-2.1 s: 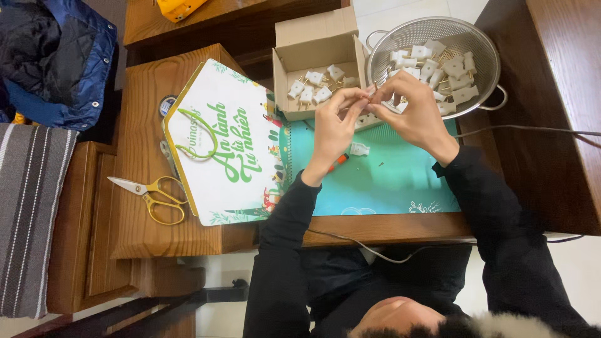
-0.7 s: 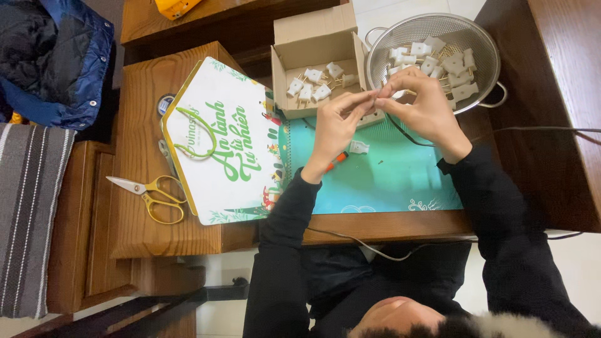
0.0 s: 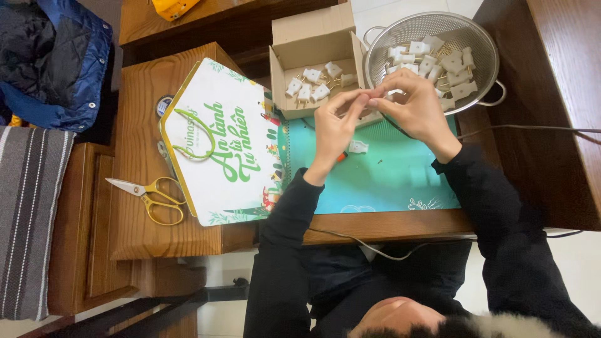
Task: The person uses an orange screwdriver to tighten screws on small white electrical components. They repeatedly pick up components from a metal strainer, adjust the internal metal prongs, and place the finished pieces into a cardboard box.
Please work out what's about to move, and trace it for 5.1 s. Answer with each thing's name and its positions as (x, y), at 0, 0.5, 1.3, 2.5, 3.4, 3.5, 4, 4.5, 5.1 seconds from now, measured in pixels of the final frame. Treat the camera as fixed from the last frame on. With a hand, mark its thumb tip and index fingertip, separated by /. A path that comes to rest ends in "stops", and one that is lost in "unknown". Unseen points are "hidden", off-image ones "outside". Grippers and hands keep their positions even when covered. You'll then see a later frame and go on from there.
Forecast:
left hand: (368, 97)/(371, 90) (359, 93)/(365, 89) (370, 97)/(367, 92) (363, 97)/(366, 94) (361, 94)/(364, 90) (363, 95)/(364, 90) (365, 97)/(360, 88) stops

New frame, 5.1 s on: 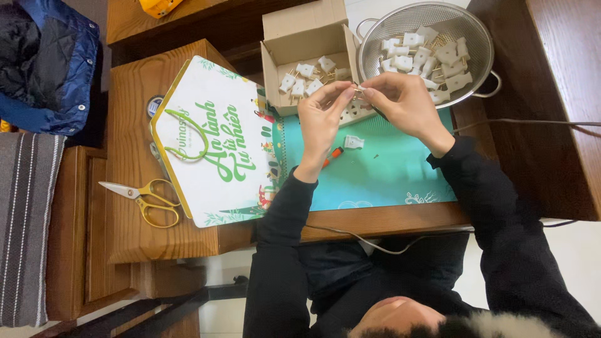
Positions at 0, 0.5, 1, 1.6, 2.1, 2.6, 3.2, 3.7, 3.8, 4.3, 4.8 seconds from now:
white plug half with brass prongs: (359, 90) (360, 91) (362, 91) (362, 90) (365, 100) (362, 106) (350, 100) (353, 101) (353, 101) (353, 101) (361, 93)
black electrical cord: (483, 121) (483, 123) (484, 129) (485, 125) (487, 125) (487, 130) (483, 109) (486, 121) (486, 120) (485, 118) (487, 111)
left hand: (355, 91)/(351, 82) (359, 92)/(355, 86) (360, 92)/(359, 82) (359, 94)/(359, 81) (363, 102)/(363, 93) (362, 111)/(361, 99) (350, 97)/(347, 91) (351, 100)/(351, 92) (351, 101)/(351, 92) (351, 100)/(352, 90) (362, 99)/(356, 78)
right hand: (366, 92)/(359, 86) (360, 95)/(357, 87) (362, 94)/(358, 86) (366, 91)/(362, 83) (367, 105)/(368, 90) (364, 113)/(364, 102) (355, 106)/(353, 104) (354, 113)/(354, 108) (354, 113)/(354, 109) (355, 116)/(352, 111) (364, 97)/(364, 92)

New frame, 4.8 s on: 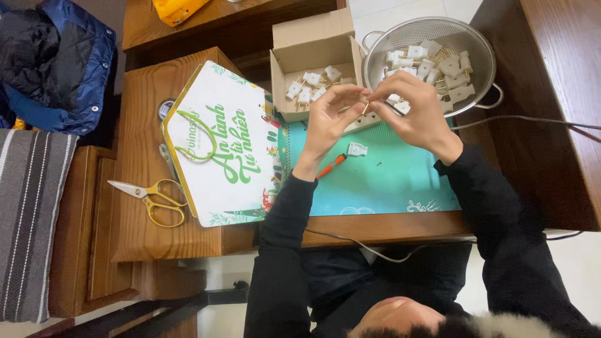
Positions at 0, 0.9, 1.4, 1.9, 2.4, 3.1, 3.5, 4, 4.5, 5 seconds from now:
white plug half with brass prongs: (367, 100) (371, 103) (377, 111) (376, 110) (379, 110) (378, 112) (372, 98) (371, 101) (368, 99) (361, 99)
black electrical cord: (488, 119) (494, 127) (498, 129) (499, 130) (502, 135) (504, 135) (494, 118) (491, 109) (488, 105) (483, 99)
left hand: (368, 106)/(362, 86) (369, 109)/(364, 89) (372, 114)/(371, 93) (374, 114)/(372, 92) (377, 115)/(374, 93) (373, 113)/(371, 91) (369, 105)/(364, 85) (366, 105)/(360, 92) (366, 104)/(359, 87) (356, 95)/(354, 89)
right hand: (370, 104)/(370, 99) (378, 100)/(374, 94) (380, 111)/(376, 107) (384, 109)/(381, 104) (384, 109)/(381, 102) (390, 108)/(387, 104) (376, 108)/(377, 94) (372, 108)/(376, 95) (371, 101)/(371, 94) (365, 104)/(363, 101)

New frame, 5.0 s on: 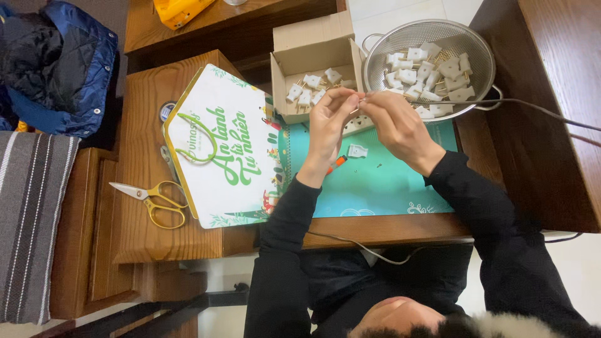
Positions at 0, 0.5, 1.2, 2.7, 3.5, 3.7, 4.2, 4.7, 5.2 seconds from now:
white plug half with brass prongs: (361, 101) (363, 103) (363, 99) (349, 92) (355, 93) stops
black electrical cord: (481, 101) (481, 109) (479, 111) (477, 117) (480, 129) (480, 129) (480, 128) (481, 131) (480, 133)
left hand: (355, 98)/(353, 91) (359, 100)/(362, 93) (362, 105)/(364, 91) (337, 92)/(338, 83) (345, 93)/(346, 83) (344, 91)/(346, 84) (345, 92)/(347, 88) (357, 95)/(351, 84) (354, 98)/(349, 84)

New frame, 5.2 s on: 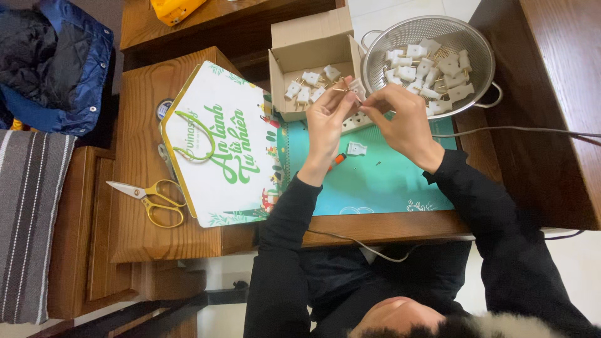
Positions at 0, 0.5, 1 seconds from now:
left hand: (354, 95)/(348, 80) (362, 95)/(361, 82) (357, 96)/(359, 87)
right hand: (364, 107)/(365, 103) (365, 98)/(363, 84) (361, 106)/(365, 99)

